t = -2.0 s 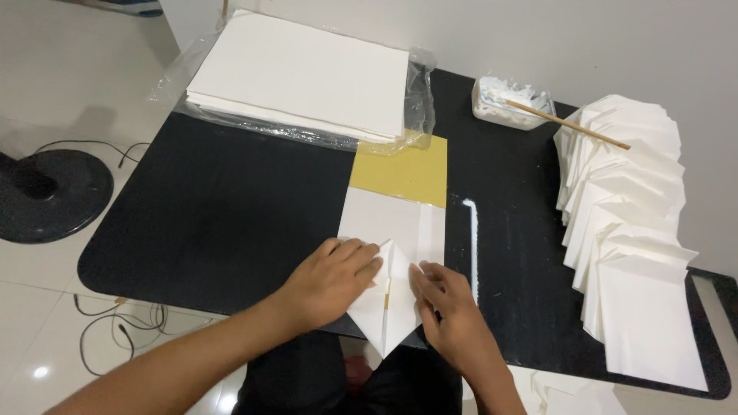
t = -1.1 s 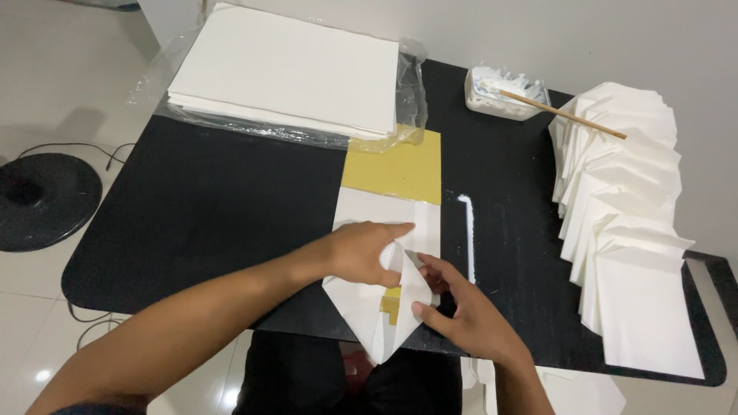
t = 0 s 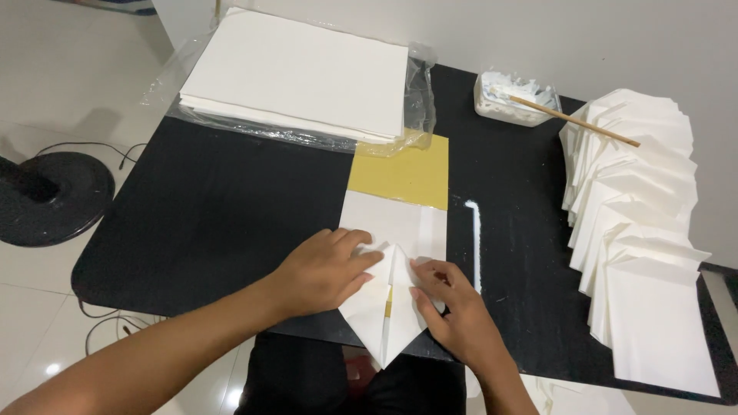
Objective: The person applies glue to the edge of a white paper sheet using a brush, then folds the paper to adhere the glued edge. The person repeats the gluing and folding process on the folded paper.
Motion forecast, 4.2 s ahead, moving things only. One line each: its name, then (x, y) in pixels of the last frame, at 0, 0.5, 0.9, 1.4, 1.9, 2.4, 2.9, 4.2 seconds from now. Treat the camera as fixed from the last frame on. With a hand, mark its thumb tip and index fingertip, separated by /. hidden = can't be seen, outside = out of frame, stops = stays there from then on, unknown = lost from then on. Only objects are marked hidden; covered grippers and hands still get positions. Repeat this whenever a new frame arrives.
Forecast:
left hand: (368, 280)/(380, 257) (369, 273)/(386, 245) (370, 278)/(389, 248) (371, 292)/(384, 262) (378, 311)/(392, 249) (379, 319)/(394, 235) (391, 341)/(395, 252) (378, 316)/(374, 291)
right hand: (415, 295)/(409, 265) (409, 288)/(398, 254) (407, 284)/(396, 248) (403, 281)/(394, 247) (404, 282)/(396, 242) (412, 294)/(405, 251) (389, 337)/(410, 278) (391, 326)/(409, 301)

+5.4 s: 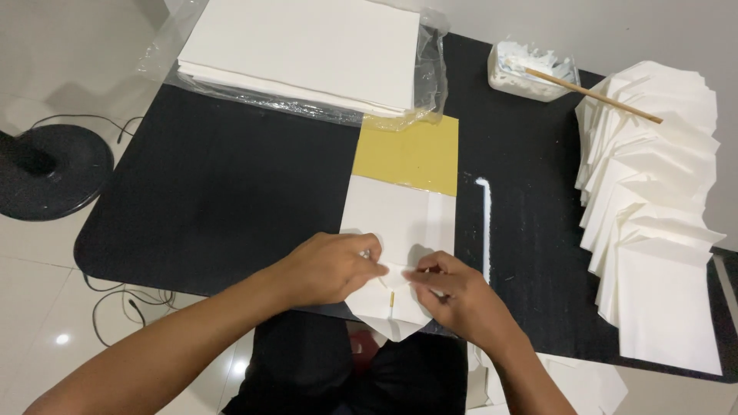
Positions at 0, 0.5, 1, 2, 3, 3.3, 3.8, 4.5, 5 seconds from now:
left hand: (375, 271)/(377, 273) (378, 255)/(383, 254) (380, 253)/(384, 251) (374, 288)/(391, 258) (360, 296)/(379, 285) (367, 329)/(389, 300) (387, 302)/(390, 279) (373, 285)/(381, 259) (381, 256)/(381, 248)
right hand: (418, 286)/(404, 281) (411, 265)/(412, 255) (408, 262)/(404, 252) (421, 304)/(400, 282) (416, 307)/(399, 294) (413, 316)/(392, 299) (393, 308)/(396, 284) (412, 297)/(404, 271) (435, 247)/(437, 232)

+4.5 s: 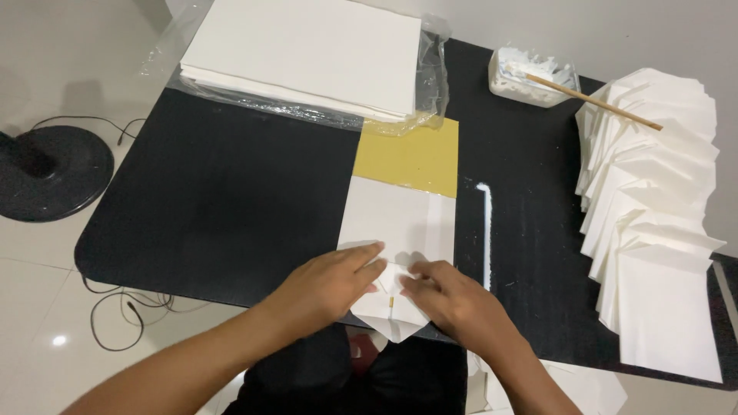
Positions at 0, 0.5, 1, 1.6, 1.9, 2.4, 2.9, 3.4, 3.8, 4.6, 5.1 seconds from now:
folded white paper sleeve with yellow insert: (394, 255) (398, 255) (402, 238) (405, 234) (405, 235) (405, 236) (406, 233) (405, 233) (404, 236) (412, 235) (414, 234)
wooden glue brush: (588, 99) (588, 99) (588, 99) (593, 94) (616, 68) (588, 70) (587, 61) (598, 57) (653, 55) (571, 128) (565, 140)
left hand: (374, 290)/(382, 264) (382, 261)/(382, 253) (385, 236)/(378, 230) (393, 241)/(382, 232) (392, 241)/(384, 231) (391, 242)/(383, 232) (391, 241)/(383, 232) (391, 241)/(382, 232) (390, 240)/(384, 231) (395, 221)/(390, 222) (400, 229)/(390, 226)
right hand: (413, 302)/(405, 276) (436, 253)/(439, 238) (556, 129)/(606, 111) (601, 85)/(588, 86) (615, 60)/(598, 65) (584, 66)/(574, 68) (585, 58)/(570, 63) (599, 51)/(578, 64) (661, 44)/(629, 55) (600, 120)/(570, 129) (541, 164)/(523, 175)

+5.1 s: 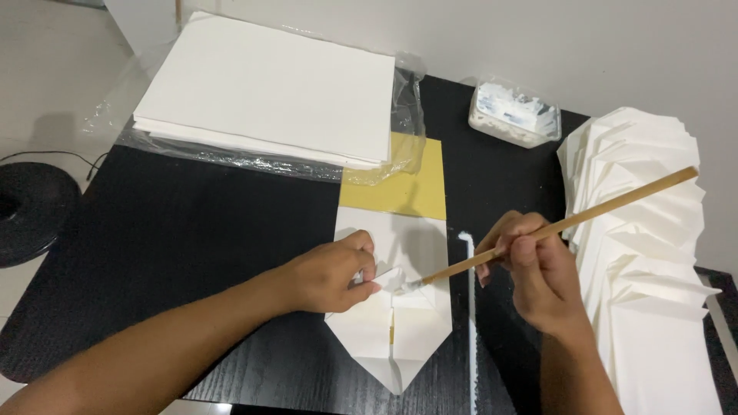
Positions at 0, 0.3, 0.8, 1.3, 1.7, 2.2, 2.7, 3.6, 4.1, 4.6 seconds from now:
wooden glue brush: (544, 232) (524, 237) (553, 249) (559, 244) (543, 246) (548, 240) (557, 239) (579, 230) (528, 241) (545, 246)
right hand: (521, 240)/(502, 248) (491, 248)/(476, 258) (537, 247)/(517, 254) (516, 247)/(499, 251) (499, 249)/(485, 250) (504, 245)/(491, 253) (521, 241)/(496, 250) (540, 241)/(511, 253) (497, 248)/(476, 261) (509, 251)/(487, 255)

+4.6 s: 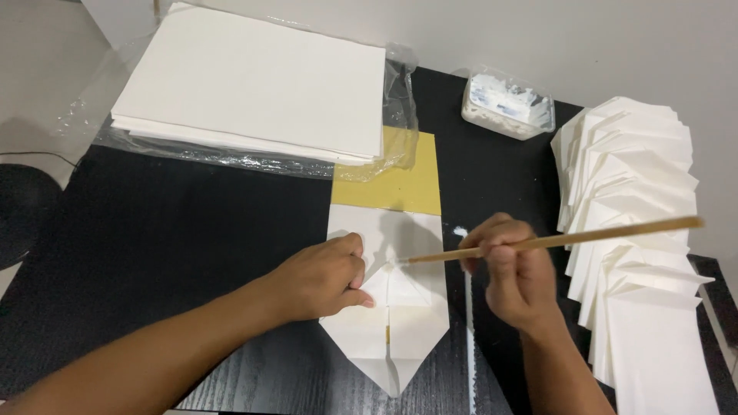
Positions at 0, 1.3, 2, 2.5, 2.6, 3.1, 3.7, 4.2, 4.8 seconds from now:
wooden glue brush: (544, 242) (525, 248) (531, 262) (538, 267) (532, 266) (512, 274) (543, 259) (538, 252) (569, 228)
left hand: (362, 297)/(347, 289) (353, 304)/(351, 292) (352, 310)/(350, 293) (359, 321)/(364, 284) (360, 321)/(367, 284) (359, 321)/(365, 285) (359, 323)/(357, 293) stops
right hand: (507, 248)/(484, 252) (478, 268)/(475, 265) (466, 275)/(468, 268) (483, 280)/(479, 272) (471, 285)/(471, 277) (450, 287)/(457, 281) (478, 256)/(486, 262) (482, 253)/(483, 262) (550, 233)/(528, 248)

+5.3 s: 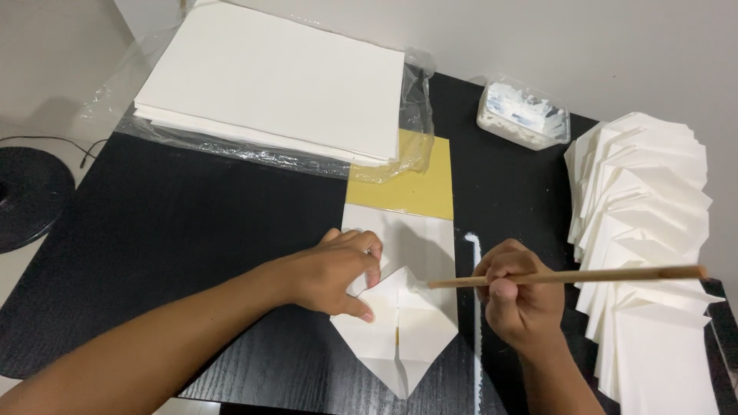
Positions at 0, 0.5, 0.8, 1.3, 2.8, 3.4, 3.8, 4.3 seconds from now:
wooden glue brush: (558, 278) (583, 295) (570, 279) (571, 265) (558, 273) (561, 271) (539, 273) (563, 262)
right hand: (499, 280)/(492, 282) (577, 293)/(541, 284) (516, 289)/(503, 283) (586, 263)/(555, 261) (509, 267)/(497, 277) (511, 268)/(502, 281) (500, 271)/(485, 277) (526, 258)/(505, 279)

